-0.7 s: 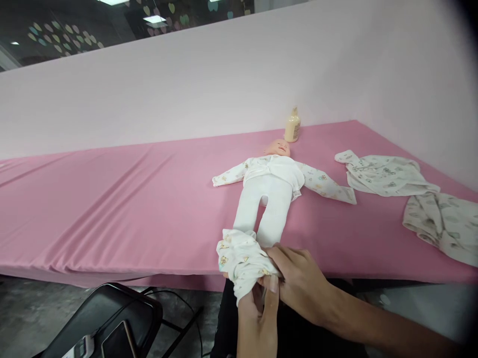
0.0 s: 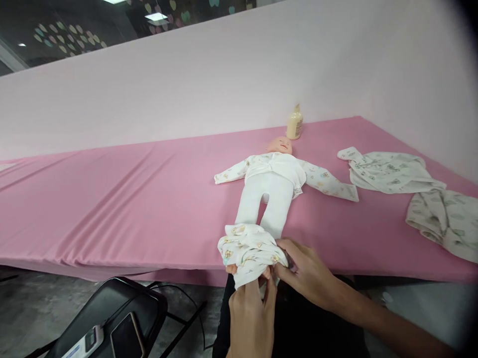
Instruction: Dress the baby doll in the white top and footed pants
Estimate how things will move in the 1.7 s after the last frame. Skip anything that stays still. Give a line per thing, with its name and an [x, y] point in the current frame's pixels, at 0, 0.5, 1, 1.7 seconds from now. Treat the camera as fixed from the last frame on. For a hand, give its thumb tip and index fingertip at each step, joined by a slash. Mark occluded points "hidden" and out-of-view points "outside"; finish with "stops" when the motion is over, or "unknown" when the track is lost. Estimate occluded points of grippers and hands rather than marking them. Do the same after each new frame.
white patterned baby pants: [250, 252] [252, 252] [250, 250] [261, 239]
left hand: [266, 277]/[267, 267] [265, 274]/[266, 270] [265, 272]/[259, 258] [270, 277]/[262, 264]
right hand: [278, 262]/[270, 254] [269, 281]/[267, 240] [272, 265]/[267, 240] [288, 229]/[286, 224]

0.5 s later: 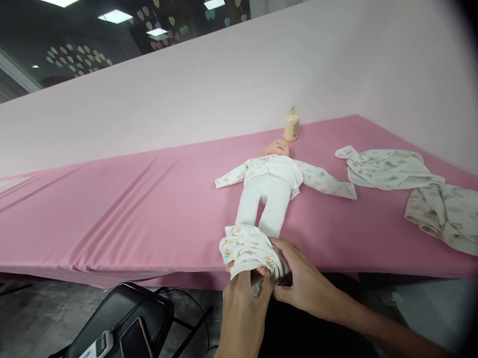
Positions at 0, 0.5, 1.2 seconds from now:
white patterned baby pants: [251, 252] [249, 249] [259, 239]
left hand: [264, 272]/[266, 269] [264, 270]/[259, 257] [270, 276]/[261, 263]
right hand: [268, 279]/[265, 240] [271, 263]/[266, 240] [285, 228]/[283, 224]

